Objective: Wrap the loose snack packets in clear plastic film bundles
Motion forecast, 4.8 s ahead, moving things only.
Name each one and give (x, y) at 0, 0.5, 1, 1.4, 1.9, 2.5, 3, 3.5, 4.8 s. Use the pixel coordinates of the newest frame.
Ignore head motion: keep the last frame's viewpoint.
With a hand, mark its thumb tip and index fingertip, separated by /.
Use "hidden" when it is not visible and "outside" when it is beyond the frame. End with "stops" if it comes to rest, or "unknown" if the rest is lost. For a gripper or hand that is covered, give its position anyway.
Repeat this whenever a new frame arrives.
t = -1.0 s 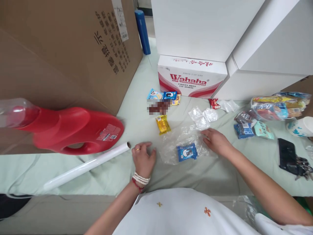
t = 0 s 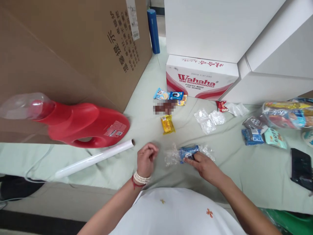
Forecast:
blue snack packet: (189, 153) (188, 152) (193, 151) (193, 145) (197, 145) (200, 147) (234, 125) stops
clear plastic film sheet: (188, 154) (189, 152) (198, 154) (195, 149) (197, 150) (201, 147) (234, 125) stops
clear plastic film sheet: (204, 121) (204, 121) (204, 121) (204, 121) (204, 121) (204, 121) (204, 121) (202, 121) (177, 149)
left hand: (153, 145)/(158, 151) (180, 161)/(179, 161) (192, 151)/(189, 140) (190, 151)/(186, 146) (191, 163)/(195, 146) (195, 183)/(206, 183) (164, 167)/(169, 166) (156, 171)/(160, 171) (168, 161)/(166, 153)
right hand: (197, 162)/(183, 160) (193, 160)/(182, 161) (206, 149)/(211, 141) (198, 152)/(194, 155) (203, 150)/(199, 147) (207, 152)/(205, 147) (241, 129)/(241, 127) (206, 129)/(207, 130) (184, 151)/(184, 151)

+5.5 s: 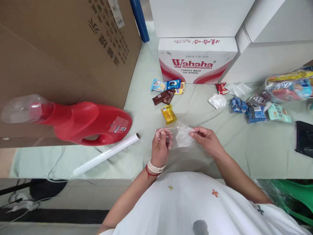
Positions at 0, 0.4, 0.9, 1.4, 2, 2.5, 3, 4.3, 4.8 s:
clear plastic film sheet: (182, 136) (180, 132) (170, 135) (172, 133) (185, 137) (184, 137) (185, 136) (204, 128) (194, 123)
left hand: (165, 130)/(168, 134) (158, 128)/(167, 125) (150, 130)/(157, 119) (148, 131)/(156, 119) (159, 124)/(164, 122) (178, 149)/(179, 143) (170, 147)/(175, 147) (194, 137)/(193, 139) (175, 128)/(171, 125)
right hand: (190, 135)/(189, 136) (207, 126)/(205, 125) (188, 132)/(188, 133) (181, 136)/(182, 136) (205, 131)/(207, 133) (196, 121)/(198, 124) (199, 133)/(200, 133) (210, 138)/(210, 137) (206, 145)/(204, 139)

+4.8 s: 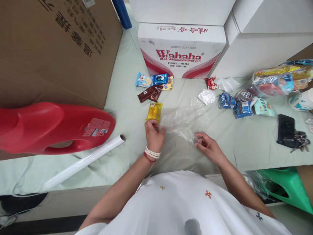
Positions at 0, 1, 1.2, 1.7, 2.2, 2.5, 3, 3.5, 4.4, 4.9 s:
clear plastic film sheet: (183, 121) (184, 127) (184, 127) (186, 131) (182, 139) (182, 141) (181, 141) (181, 141) (181, 141) (176, 140)
brown snack packets: (150, 94) (150, 94) (150, 94) (150, 94) (150, 94) (150, 94) (147, 97) (155, 95) (169, 138) (169, 138)
left hand: (163, 127)/(159, 124) (171, 142)/(172, 145) (170, 135)/(168, 144) (163, 149)/(176, 134) (158, 143)/(162, 141) (162, 140)/(164, 130) (161, 148)/(163, 138) (163, 145)/(156, 130) (151, 148)/(156, 139) (146, 150)/(156, 134)
right hand: (195, 143)/(194, 137) (195, 134)/(190, 132) (190, 139)/(183, 135) (186, 142)/(176, 143) (177, 121)/(174, 111) unknown

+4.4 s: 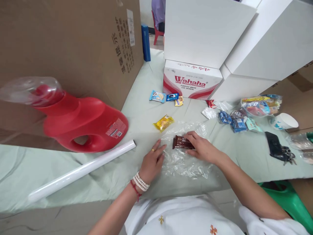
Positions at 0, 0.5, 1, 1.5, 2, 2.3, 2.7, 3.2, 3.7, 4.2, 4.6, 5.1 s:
clear plastic film sheet: (186, 153) (184, 150) (184, 138) (185, 140) (182, 134) (184, 135) (184, 137) (178, 136) (175, 138) (180, 131) stops
brown snack packets: (183, 142) (184, 142) (184, 142) (184, 142) (184, 142) (182, 135) (183, 137) (177, 136) (173, 138) (179, 132) stops
left hand: (162, 155)/(166, 147) (156, 157)/(167, 141) (163, 143)/(163, 149) (170, 141)/(170, 136) (165, 135)/(167, 132) (173, 137)/(177, 131) (172, 137)/(173, 129) (167, 141)/(171, 140) (168, 141)/(166, 141) (172, 139)/(174, 139) (172, 138)/(175, 132) (175, 137)/(173, 132)
right hand: (187, 152)/(183, 140) (201, 158)/(195, 159) (193, 133)/(193, 137) (178, 130)/(175, 130) (177, 123)/(175, 121) (174, 126)/(175, 126) (175, 124)/(176, 125) (180, 147)/(176, 146) (177, 138)/(172, 135) (186, 124)/(183, 116) (187, 123)/(185, 125) (187, 129)/(187, 120)

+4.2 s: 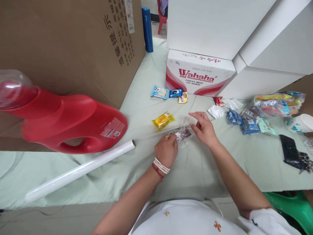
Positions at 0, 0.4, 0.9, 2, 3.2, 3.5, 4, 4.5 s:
clear plastic film sheet: (183, 133) (182, 134) (182, 134) (181, 150) hidden hidden (237, 134) (237, 134)
brown snack packets: (181, 134) (181, 134) (180, 134) (181, 150) (237, 134) stops
clear plastic film sheet: (216, 112) (216, 112) (216, 112) (216, 112) (216, 112) (219, 108) (193, 143) (176, 147)
folded clear plastic film piece: hidden hidden hidden hidden hidden hidden (197, 146) (218, 126)
left hand: (174, 140)/(176, 140) (174, 140)/(177, 133) (177, 138)/(175, 132) (183, 138)/(176, 146) (161, 165)/(160, 162) (155, 173)/(154, 169) (192, 145)/(188, 137) (176, 145)/(177, 146)
right hand: (190, 125)/(187, 115) (191, 125)/(188, 126) (190, 129)/(191, 120) (178, 161)/(182, 144) (230, 111)/(228, 108) (224, 109)/(221, 108) (196, 144)/(195, 141) (230, 126)/(232, 124)

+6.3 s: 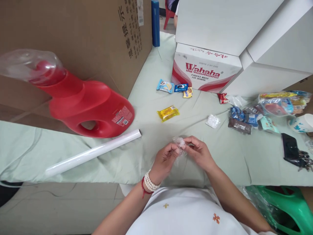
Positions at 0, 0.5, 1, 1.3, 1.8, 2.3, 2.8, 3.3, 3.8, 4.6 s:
clear plastic film sheet: (179, 145) (179, 150) (183, 149) (184, 148) (180, 141) (184, 145) (182, 148) (182, 146) (185, 148) (190, 149)
left hand: (180, 149)/(179, 155) (178, 148)/(178, 152) (162, 145)/(161, 150) (162, 148)/(164, 145) (166, 152)/(166, 153) (177, 161)/(174, 153) (176, 150)/(177, 154) (173, 147)/(174, 151) (175, 155)/(176, 159) (181, 140)/(178, 145)
right hand: (183, 147)/(181, 143) (185, 150)/(181, 139) (204, 142)/(204, 142) (207, 140)/(206, 138) (199, 141)/(199, 143) (183, 140)/(186, 144) (183, 145)/(184, 148) (182, 154)/(182, 156) (181, 150)/(180, 151) (199, 148)/(198, 150)

